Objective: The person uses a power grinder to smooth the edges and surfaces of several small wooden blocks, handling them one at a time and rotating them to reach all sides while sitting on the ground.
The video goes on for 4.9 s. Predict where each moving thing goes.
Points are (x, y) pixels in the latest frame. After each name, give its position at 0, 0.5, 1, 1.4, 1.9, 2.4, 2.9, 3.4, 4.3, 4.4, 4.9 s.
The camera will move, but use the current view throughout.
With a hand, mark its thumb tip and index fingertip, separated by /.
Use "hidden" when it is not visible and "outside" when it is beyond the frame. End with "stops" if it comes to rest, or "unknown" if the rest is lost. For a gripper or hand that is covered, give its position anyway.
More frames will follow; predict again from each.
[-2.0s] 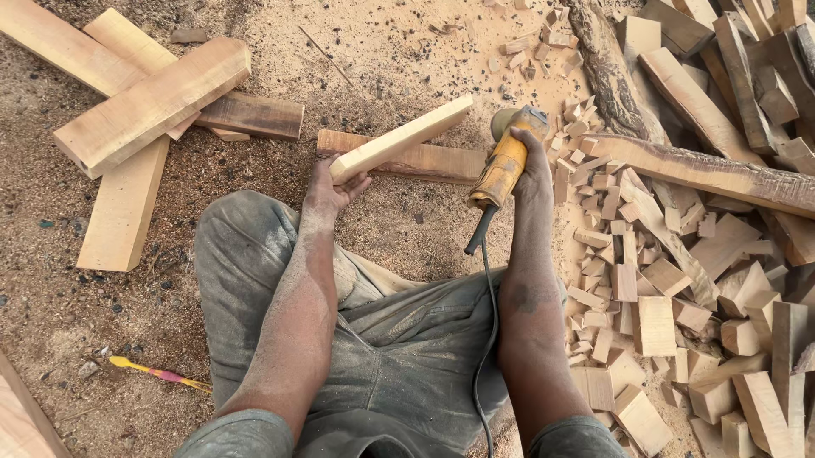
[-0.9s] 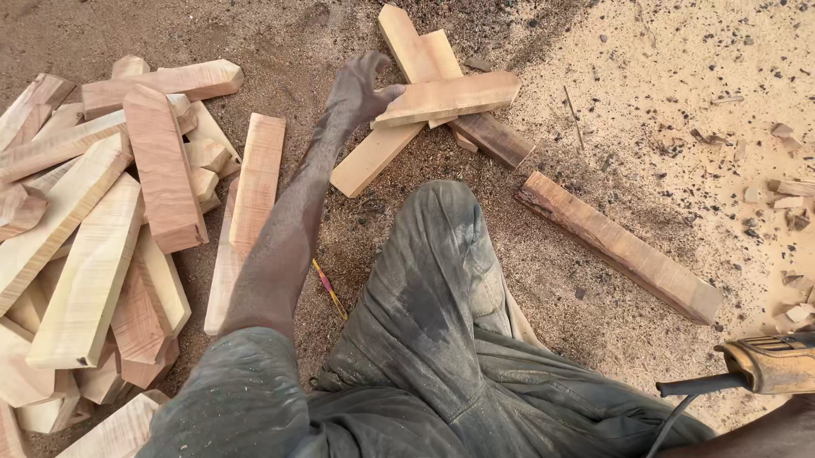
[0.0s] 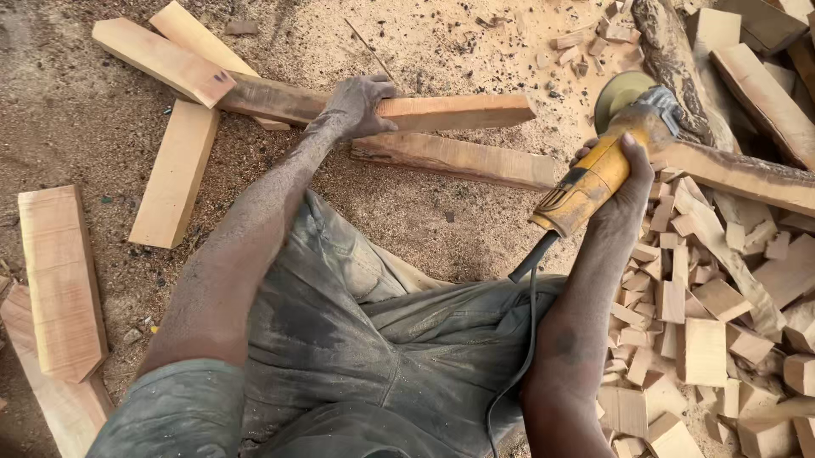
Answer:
yellow angle grinder: (609, 159) (554, 179) (456, 171) (466, 170) (550, 189) (590, 173) (457, 175) (491, 183) (586, 168) (596, 165) (572, 175)
tan pointed wooden block: (448, 112) (475, 150) (497, 150) (498, 148) (490, 152) (471, 143) (450, 152) (450, 155) (491, 154) (482, 153) (445, 151)
left hand: (394, 134)/(389, 108) (435, 154)/(428, 127) (437, 156)/(430, 133) (435, 157)/(427, 127) (443, 153)/(423, 115) (420, 153)/(412, 153) (384, 132)/(389, 157) (387, 129)/(390, 157) (454, 195)/(435, 191) (462, 167)/(466, 140) (441, 181)/(438, 121)
right hand: (628, 139)/(606, 136) (560, 148)/(550, 153) (447, 148)/(448, 153) (455, 149)/(457, 154) (556, 158)/(549, 166) (602, 152)/(595, 154) (450, 152)/(451, 159) (488, 161)/(489, 167) (602, 139)/(589, 142) (608, 143)/(596, 145) (592, 149)/(578, 151)

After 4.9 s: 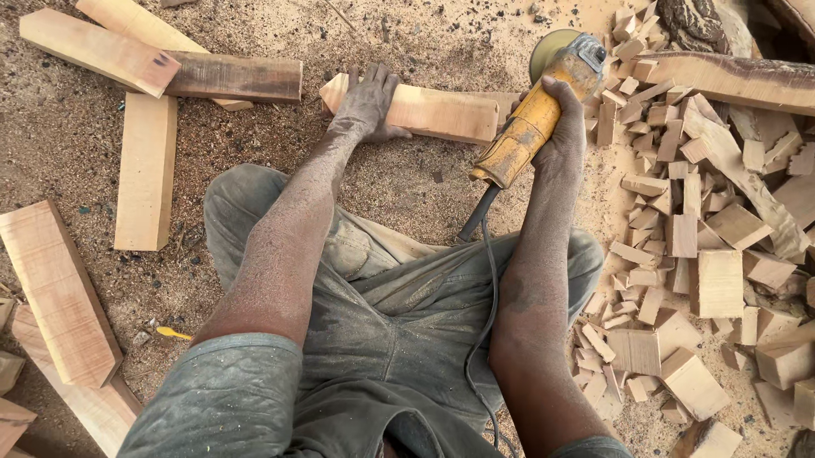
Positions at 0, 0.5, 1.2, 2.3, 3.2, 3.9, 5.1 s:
yellow angle grinder: (537, 112) (472, 132) (471, 135) (475, 142) (450, 150) (450, 138) (527, 109)
left hand: (409, 143)/(393, 77) (391, 148)/(363, 76) (377, 140)/(366, 87) (378, 137)/(365, 81) (383, 137)/(367, 81) (378, 142)/(365, 84) (372, 114)/(360, 104)
right hand: (551, 79)/(541, 84) (465, 109)/(475, 111) (470, 110)/(475, 115) (470, 118)/(477, 124) (439, 134)/(446, 138) (440, 114)/(445, 121) (535, 80)/(526, 84)

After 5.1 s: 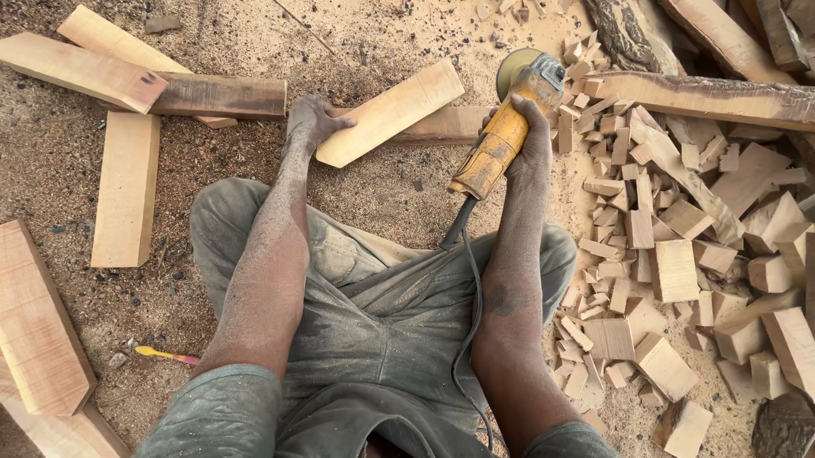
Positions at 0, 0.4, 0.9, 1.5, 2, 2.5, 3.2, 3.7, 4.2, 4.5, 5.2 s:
yellow angle grinder: (508, 125) (478, 124) (434, 144) (448, 140) (466, 146) (441, 133) (474, 141) (515, 123) (508, 116) (495, 118) (411, 137)
tan pointed wooden block: (390, 113) (398, 110) (391, 132) (396, 132) (397, 128) (392, 135) (414, 127) (396, 109) (415, 104) (415, 92) (396, 110)
left hand: (354, 125)/(341, 115) (340, 123)/(343, 149) (343, 113)/(339, 146) (346, 111)/(340, 142) (347, 113)/(337, 141) (347, 116)/(339, 146) (364, 116)/(355, 137) (402, 138)/(419, 163) (376, 131)/(390, 60) (393, 132)/(371, 85) (363, 151)/(340, 92)
right hand: (516, 98)/(506, 102) (480, 97)/(477, 104) (426, 121)/(430, 126) (441, 116)/(444, 123) (460, 120)/(463, 126) (433, 109)/(434, 119) (478, 110)/(478, 116) (523, 96)/(516, 95) (515, 88)/(510, 94) (502, 88)/(500, 96) (399, 116)/(406, 120)

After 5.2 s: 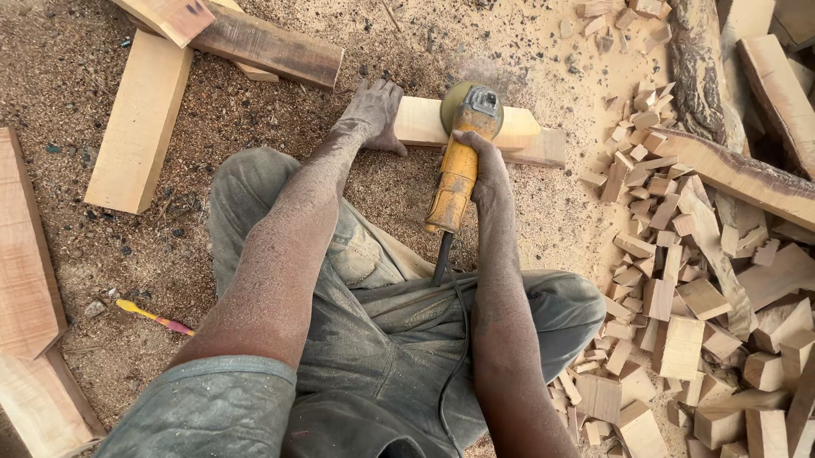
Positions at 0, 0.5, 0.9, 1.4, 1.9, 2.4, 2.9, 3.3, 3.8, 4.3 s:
yellow angle grinder: (461, 156) (507, 169) (480, 176) (467, 158) (534, 157) (594, 178) (580, 170) (583, 171) stops
tan pointed wooden block: (448, 123) (459, 121) (448, 120) (446, 116) (449, 112) (450, 91) (451, 119) (452, 114) (452, 101) (481, 127)
left hand: (406, 158)/(394, 91) (407, 151)/(399, 90) (402, 151)/(397, 87) (400, 151)/(393, 89) (393, 160)/(400, 84) (403, 121)/(406, 103) (409, 128)/(415, 121) (417, 137)/(390, 97) (412, 120)/(410, 103) (438, 119)/(439, 98)
right hand: (457, 134)/(458, 136) (513, 145)/(506, 152) (479, 155)/(478, 156) (469, 137)/(466, 139) (553, 134)/(544, 141) (616, 155)/(605, 150) (605, 152)/(582, 148) (605, 155)/(588, 152) (612, 156)/(593, 153) (614, 156)/(580, 149)

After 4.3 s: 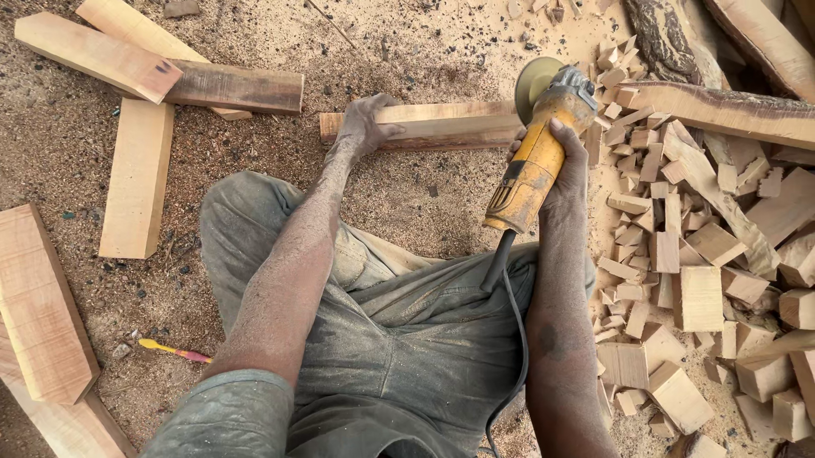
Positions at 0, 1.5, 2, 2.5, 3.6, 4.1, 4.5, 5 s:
yellow angle grinder: (540, 149) (435, 164) (511, 160) (632, 183) (562, 160) (556, 165) (549, 169) (590, 163)
tan pointed wooden block: (446, 123) (432, 120) (448, 126) (453, 129) outside outside outside hidden
pale yellow pointed wooden block: (138, 177) (138, 177) (138, 177) (138, 177) (138, 177) (127, 148) (98, 216) (236, 95)
left hand: (403, 125)/(399, 104) (394, 133)/(369, 99) (404, 138)/(383, 108) (410, 143)/(407, 105) outside (163, 191)/(93, 186) (99, 235)/(106, 243) (202, 108)/(221, 102)
right hand: (560, 121)/(532, 122) (425, 139)/(428, 144) (515, 130)/(510, 135) (658, 156)/(646, 151) (595, 156)/(568, 144) (555, 109)/(526, 99) (555, 108)/(524, 93) (630, 145)/(596, 130)

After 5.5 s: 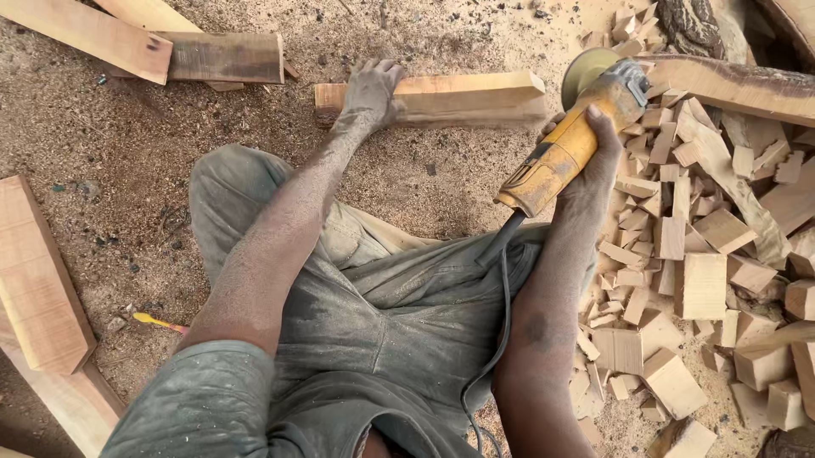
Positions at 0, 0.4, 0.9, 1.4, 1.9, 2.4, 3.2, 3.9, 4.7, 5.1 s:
yellow angle grinder: (573, 137) (541, 139) (464, 127) (395, 137) (470, 128) (544, 136) (428, 132) (440, 151) (443, 131) (498, 119)
pale yellow pointed wooden block: (456, 94) (452, 104) (451, 91) (452, 98) (452, 95) (442, 96) (414, 105) (414, 109) (412, 109) (418, 101)
left hand: (406, 105)/(399, 74) (385, 116)/(362, 81) (385, 96)/(378, 74) (393, 120)/(389, 95) (389, 119)/(376, 84) (379, 117)/(361, 81) (343, 91)/(345, 118) (341, 89)/(338, 118) (338, 88)/(339, 117) (343, 96)/(342, 119)
right hand: (592, 111)/(575, 109) (541, 105)/(538, 110) (456, 99)/(461, 107) (381, 113)/(389, 119) (460, 99)/(464, 107) (557, 102)/(550, 105) (419, 109)/(421, 118) (432, 130)/(433, 138) (434, 103)/(436, 113) (506, 86)/(500, 96)

